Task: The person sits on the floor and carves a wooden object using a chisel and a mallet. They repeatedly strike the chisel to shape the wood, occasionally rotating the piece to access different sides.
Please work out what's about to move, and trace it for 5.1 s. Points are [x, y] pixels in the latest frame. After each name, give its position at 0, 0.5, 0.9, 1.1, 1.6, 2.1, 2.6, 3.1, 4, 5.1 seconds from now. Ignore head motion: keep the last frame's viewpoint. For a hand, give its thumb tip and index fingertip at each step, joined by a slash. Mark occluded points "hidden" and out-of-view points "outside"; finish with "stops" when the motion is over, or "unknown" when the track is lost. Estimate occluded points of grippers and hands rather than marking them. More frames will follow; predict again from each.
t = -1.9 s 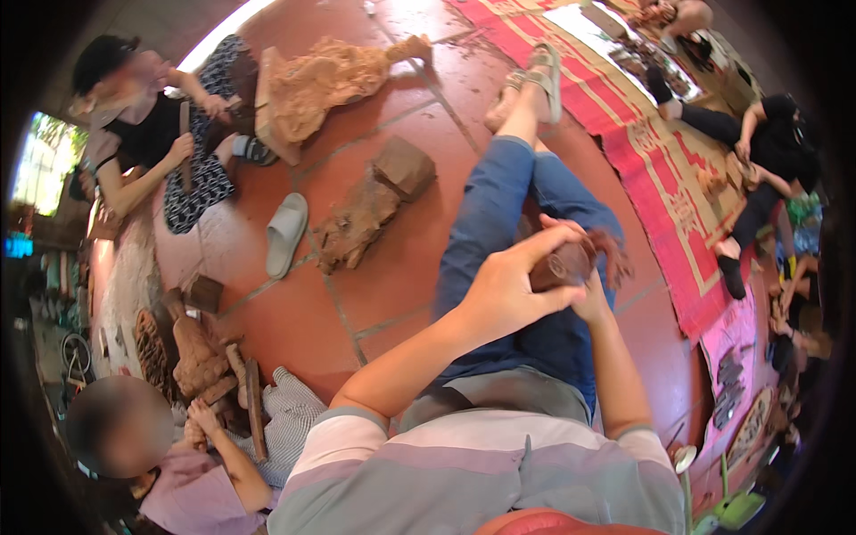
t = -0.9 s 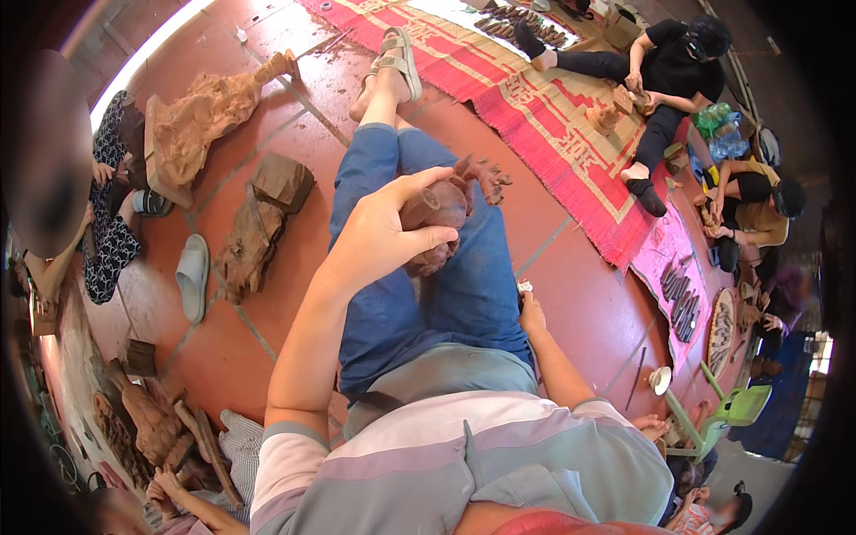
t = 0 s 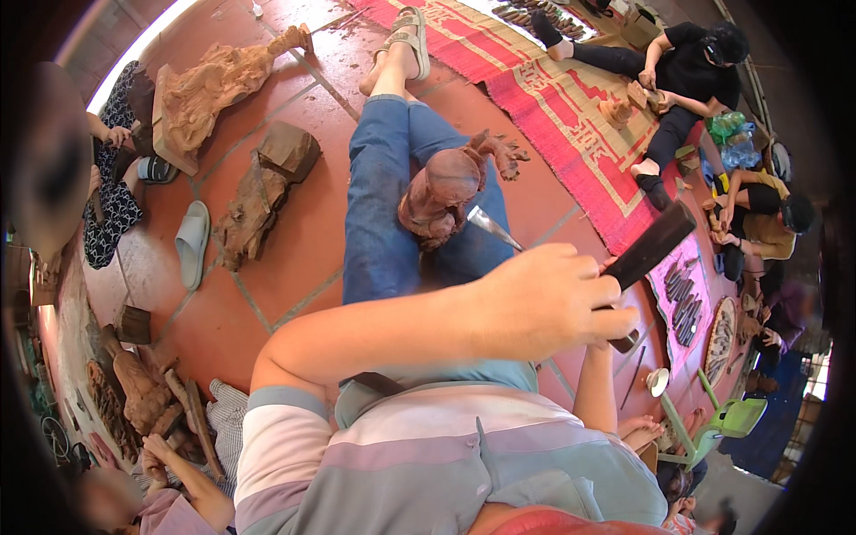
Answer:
dark reddish carved wooden statue: [441, 195] [441, 195] [441, 195] [442, 194] [434, 194] [444, 165] [435, 146] stops
chisel with wooden handle: [548, 274] [524, 246] [473, 267] [402, 167] [390, 161] [388, 112] [371, 106] [530, 235] [525, 209] [517, 200]
long dark wooden bar mallet: [642, 254] [611, 319] [583, 300] [572, 287] [552, 277] [541, 256] [548, 240] [587, 270] [585, 258] [577, 250]
left hand: [597, 345]/[615, 314] [594, 288]/[561, 281] [550, 303]/[530, 256] [426, 200]/[451, 139] [421, 182]/[418, 132] [449, 145]/[435, 97] [416, 133]/[406, 113] [573, 262]/[593, 223] [570, 253]/[580, 215] [566, 232]/[568, 203]
right hand: [586, 276]/[602, 265] [570, 293]/[587, 287] [545, 294]/[559, 286] [529, 299]/[543, 286] [519, 297]/[533, 278] [511, 283]/[523, 268] [512, 271]/[524, 253] [538, 276]/[550, 265] [548, 272]/[561, 256] [541, 271]/[552, 256]

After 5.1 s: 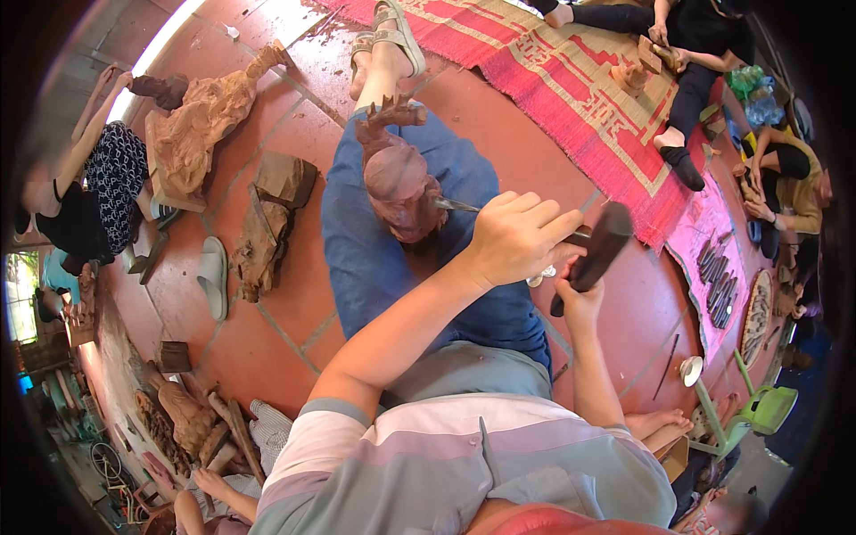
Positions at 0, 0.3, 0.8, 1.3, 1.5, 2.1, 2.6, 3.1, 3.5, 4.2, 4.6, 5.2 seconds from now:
chisel with wooden handle: [516, 221] [514, 219] [517, 216] [507, 205] [506, 199] [517, 245] [501, 193] [502, 189] [528, 239] [485, 280] [488, 280] [500, 225]
long dark wooden bar mallet: [597, 254] [593, 253] [600, 250] [647, 234] [650, 233] [641, 237] [646, 221] [608, 197] [623, 252] [606, 259] [605, 258] [621, 254]
left hand: [575, 252]/[575, 219] [573, 251]/[574, 219] [578, 249]/[583, 207] [580, 233]/[571, 184] [571, 231]/[555, 172] [587, 264]/[593, 223] [573, 211]/[561, 161] [566, 221]/[558, 176] [584, 265]/[602, 220] [535, 321]/[561, 322] [533, 334]/[555, 302] [561, 275]/[550, 224]
right hand: [558, 279]/[569, 263] [559, 281]/[572, 265] [562, 277]/[573, 259] [590, 247]/[613, 225] [586, 244]/[604, 225] [591, 260]/[602, 234] [588, 247]/[599, 219] [583, 240]/[590, 222] [576, 274]/[585, 255] [566, 284]/[577, 260] [563, 285]/[573, 263] [570, 271]/[583, 253]

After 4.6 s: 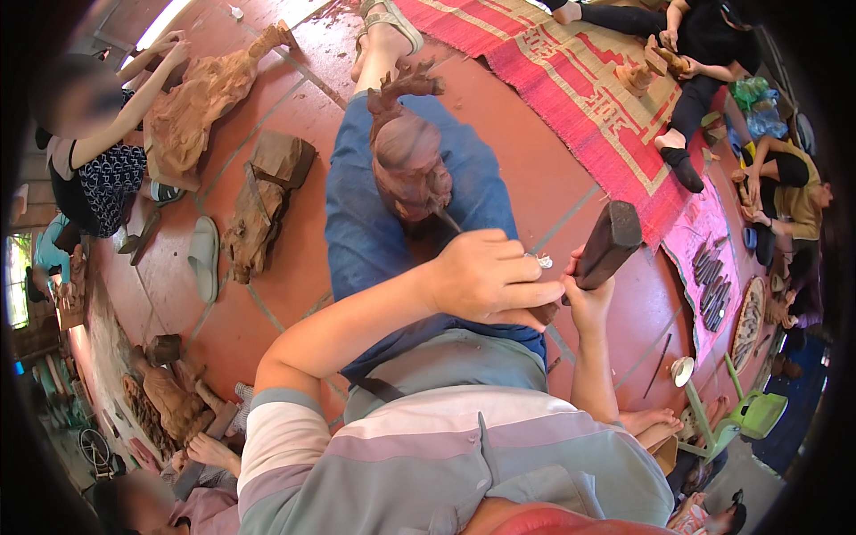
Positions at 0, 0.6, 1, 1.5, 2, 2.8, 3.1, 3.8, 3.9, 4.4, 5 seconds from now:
chisel with wooden handle: [490, 262] [505, 205] [518, 226] [508, 229] [428, 273] [236, 330] [270, 331] [305, 369] [299, 372] [136, 273] [238, 233]
long dark wooden bar mallet: [605, 249] [622, 245] [615, 250] [599, 232] [551, 303] [545, 287] [579, 270] [613, 291] [610, 290] [625, 296] [681, 355]
left hand: [533, 320]/[557, 287] [566, 258]/[556, 207] [576, 277]/[575, 232] [579, 264]/[575, 225] [450, 278]/[431, 238] [255, 320]/[244, 308] [292, 323]/[288, 330] [331, 371]/[318, 375] [320, 371]/[311, 376] [162, 259]/[165, 244] [272, 256]/[279, 240]
right hand: [562, 274]/[573, 253] [570, 259]/[583, 242] [567, 270]/[582, 247] [556, 255]/[571, 237] [537, 315]/[545, 302] [531, 304]/[539, 288] [554, 289]/[564, 266] [602, 286]/[603, 269] [598, 286]/[599, 268] [609, 301]/[611, 274] [632, 372]/[649, 325]

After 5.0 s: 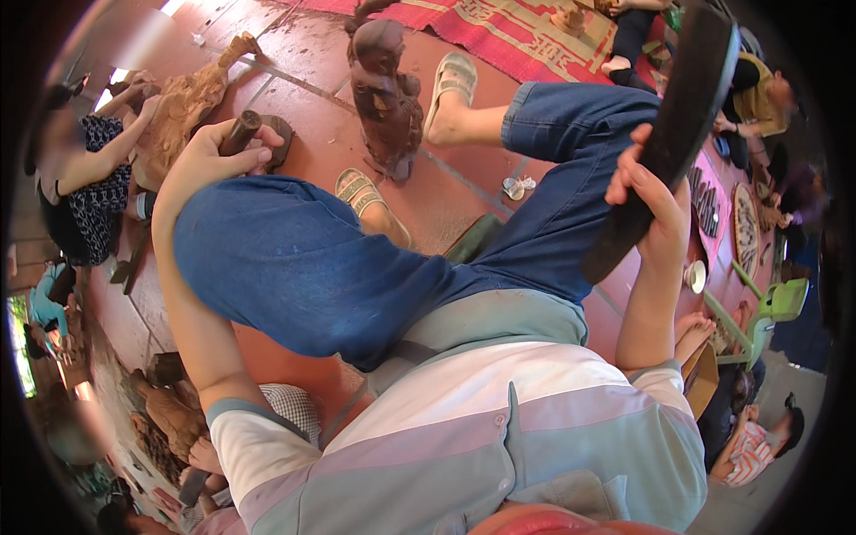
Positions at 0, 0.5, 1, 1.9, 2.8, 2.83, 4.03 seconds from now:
dark reddish carved wooden statue: [385, 100] [385, 100] [372, 97] [367, 79] [382, 43] stops
chisel with wooden handle: [235, 140] [212, 141] [322, 41] [318, 27] [474, 91] [480, 93] [430, 151]
long dark wooden bar mallet: [671, 140] [562, 110] [553, 122] [570, 112] [530, 137] [524, 136] [521, 108]
left hand: [268, 159]/[273, 147] [247, 148]/[250, 117] [337, 73]/[369, 23] [346, 40]/[319, 17] [505, 95]/[499, 81] [508, 94]/[502, 81] [463, 152]/[452, 154]
right hand: [637, 169]/[631, 134] [543, 111]/[529, 97] [540, 115]/[529, 114] [556, 101]/[544, 94] [510, 144]/[516, 133] [506, 147]/[513, 136] [520, 117]/[513, 111]

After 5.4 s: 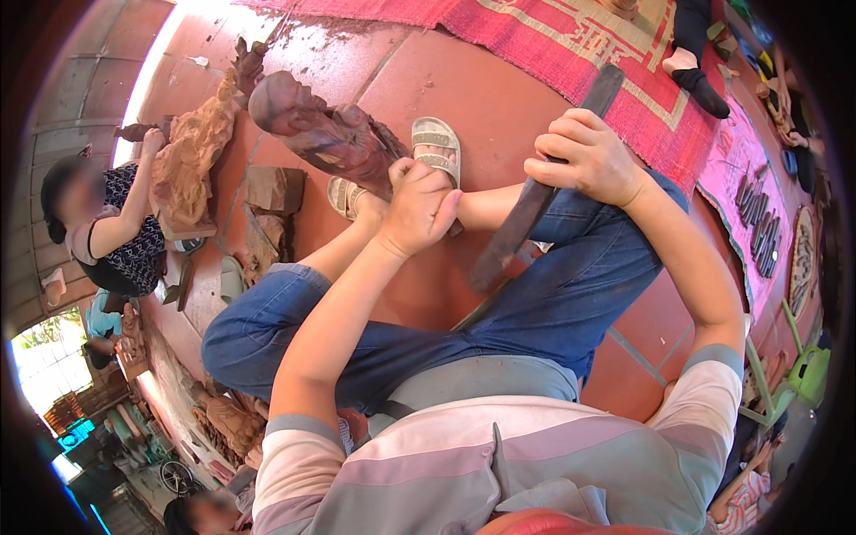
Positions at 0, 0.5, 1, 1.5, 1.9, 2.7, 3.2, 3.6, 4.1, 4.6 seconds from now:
chisel with wooden handle: [421, 198] [440, 201] [436, 200] [427, 202] [427, 200] [421, 195] [421, 195] [414, 183] [429, 186] [427, 187]
long dark wooden bar mallet: [550, 177] [548, 181] [541, 197] [544, 175] [545, 177] [544, 164] [544, 165] [549, 171] [546, 176] [544, 200]
left hand: [458, 198]/[451, 206] [479, 199]/[469, 206] [476, 198]/[466, 205] [468, 205]/[456, 214] [465, 197]/[453, 212] [458, 192]/[448, 203] [456, 187]/[447, 201] [446, 171]/[441, 197] [472, 189]/[461, 201] [470, 190]/[456, 202]
right hand: [551, 166]/[536, 164] [547, 175]/[535, 173] [548, 180]/[536, 180] [548, 170]/[536, 167] [548, 163]/[532, 159] [553, 157]/[541, 150] [558, 149]/[549, 141] [561, 151]/[551, 144] [555, 159]/[545, 155] [551, 167]/[542, 161]

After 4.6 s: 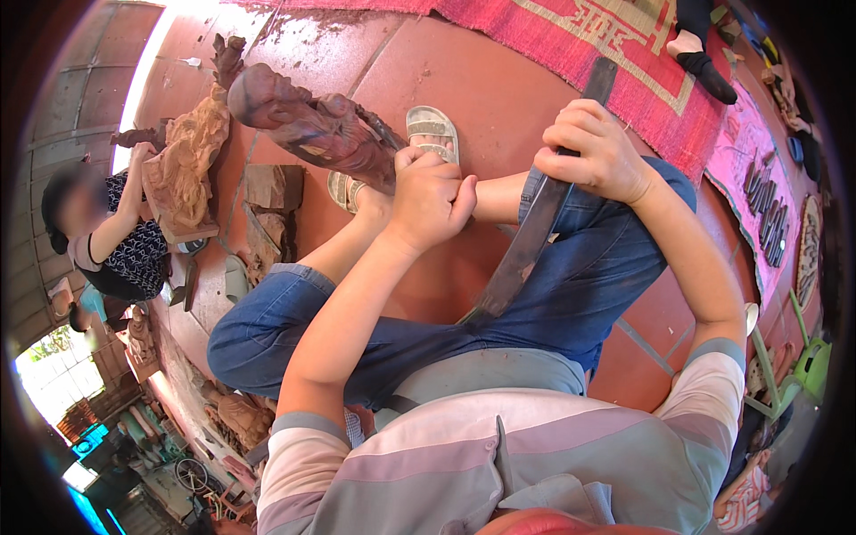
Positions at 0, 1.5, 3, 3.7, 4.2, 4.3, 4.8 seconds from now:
chisel with wooden handle: [427, 181] [420, 182] [425, 190] [409, 179] [406, 179] [402, 181] [421, 182]
long dark wooden bar mallet: [548, 191] [547, 167] [549, 163] [546, 167] [543, 178] [535, 156] [543, 170]
left hand: [472, 182]/[457, 195] [462, 185]/[445, 202] [464, 184]/[454, 209] [441, 165]/[434, 197] [440, 169]/[431, 200] [435, 165]/[427, 195] [473, 177]/[459, 197]
right hand: [555, 157]/[546, 151] [554, 153]/[544, 148] [561, 140]/[551, 135] [562, 132]/[550, 126] [554, 144]/[545, 139] [556, 133]/[547, 127] [552, 150]/[544, 145]

